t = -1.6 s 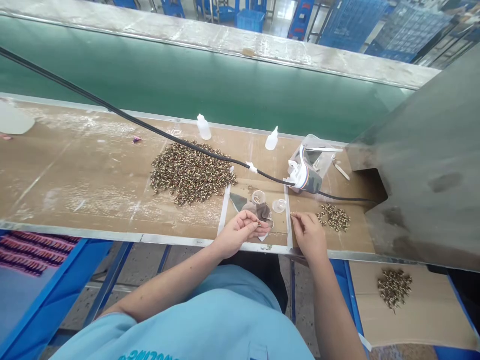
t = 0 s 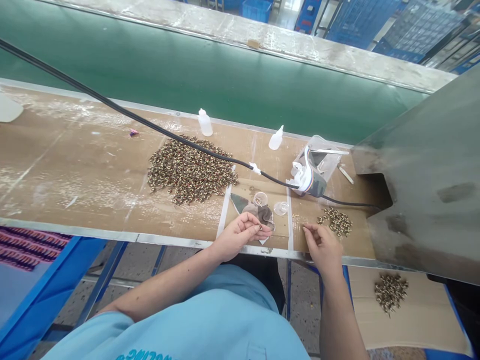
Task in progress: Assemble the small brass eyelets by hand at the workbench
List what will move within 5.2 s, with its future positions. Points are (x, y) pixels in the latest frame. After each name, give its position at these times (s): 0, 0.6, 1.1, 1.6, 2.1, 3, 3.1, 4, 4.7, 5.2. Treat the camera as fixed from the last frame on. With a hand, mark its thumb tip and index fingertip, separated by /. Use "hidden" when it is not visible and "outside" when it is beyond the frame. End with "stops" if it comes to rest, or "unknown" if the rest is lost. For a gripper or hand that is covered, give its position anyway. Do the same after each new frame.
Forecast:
right hand: (305, 228)/(303, 229) (303, 225)/(301, 227) (305, 225)/(301, 223) (301, 221)/(299, 224) (300, 225)/(297, 226) (298, 225)/(296, 229) (298, 226)/(296, 229) (299, 232)/(296, 231) (269, 234)/(265, 234) (267, 238)/(261, 232)

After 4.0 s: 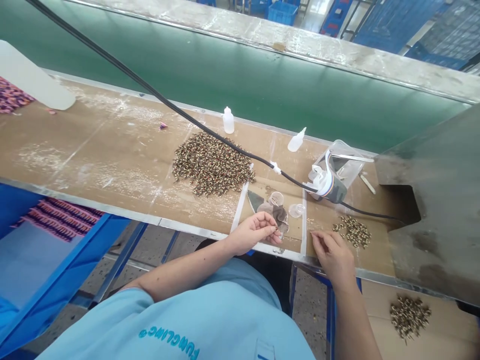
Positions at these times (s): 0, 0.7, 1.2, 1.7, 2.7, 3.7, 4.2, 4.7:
left hand: (280, 228)/(274, 226) (280, 230)/(275, 228) (280, 228)/(274, 227) (280, 229)/(274, 230) (280, 232)/(274, 231) (280, 231)/(274, 230) (280, 233)/(275, 231) (279, 238)/(276, 236)
right hand: (314, 236)/(309, 235) (283, 234)/(279, 233) (282, 238)/(275, 230) (280, 239)/(276, 231) (281, 236)/(277, 235) (282, 234)/(278, 237) (282, 238)/(282, 235) (283, 243)/(278, 239)

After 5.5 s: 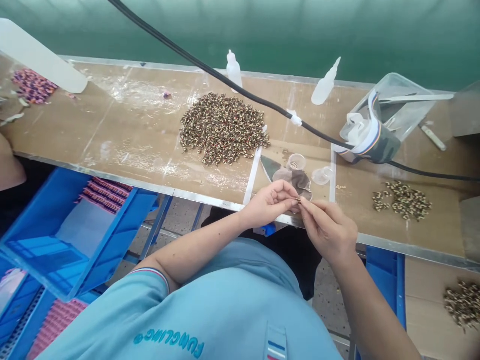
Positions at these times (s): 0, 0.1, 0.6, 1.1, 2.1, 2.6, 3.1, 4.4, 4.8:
small brass eyelet: (299, 199) (300, 200) (297, 199) (299, 205) (244, 231) (238, 226) (238, 229) (232, 226) (229, 230)
left hand: (303, 203)/(295, 197) (304, 204)/(296, 198) (297, 203)/(295, 197) (302, 210)/(295, 202) (242, 234)/(240, 229) (238, 228)/(237, 225) (238, 229)/(237, 228) (232, 225)/(230, 223) (228, 230)/(228, 227)
right hand: (304, 209)/(301, 199) (306, 210)/(302, 199) (299, 210)/(296, 196) (301, 217)/(299, 204) (288, 234)/(285, 231) (280, 232)/(278, 233) (269, 226)/(272, 221) (277, 231)/(275, 232) (295, 230)/(294, 230)

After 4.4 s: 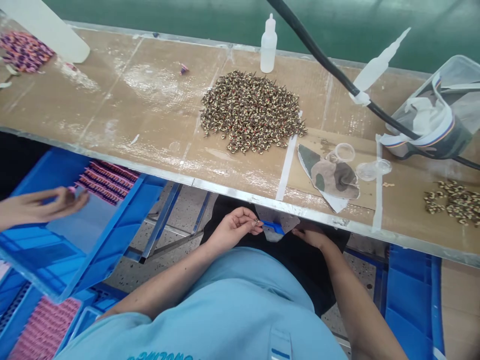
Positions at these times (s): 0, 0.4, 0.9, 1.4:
small brass eyelet: (259, 223) (256, 228) (251, 221) (275, 239)
left hand: (260, 222)/(254, 220) (256, 227)/(252, 224) (255, 222)/(251, 220) (282, 242)/(271, 234)
right hand: (293, 231)/(291, 232) (319, 231)/(315, 231) (348, 257)/(344, 255) (318, 254)/(313, 252)

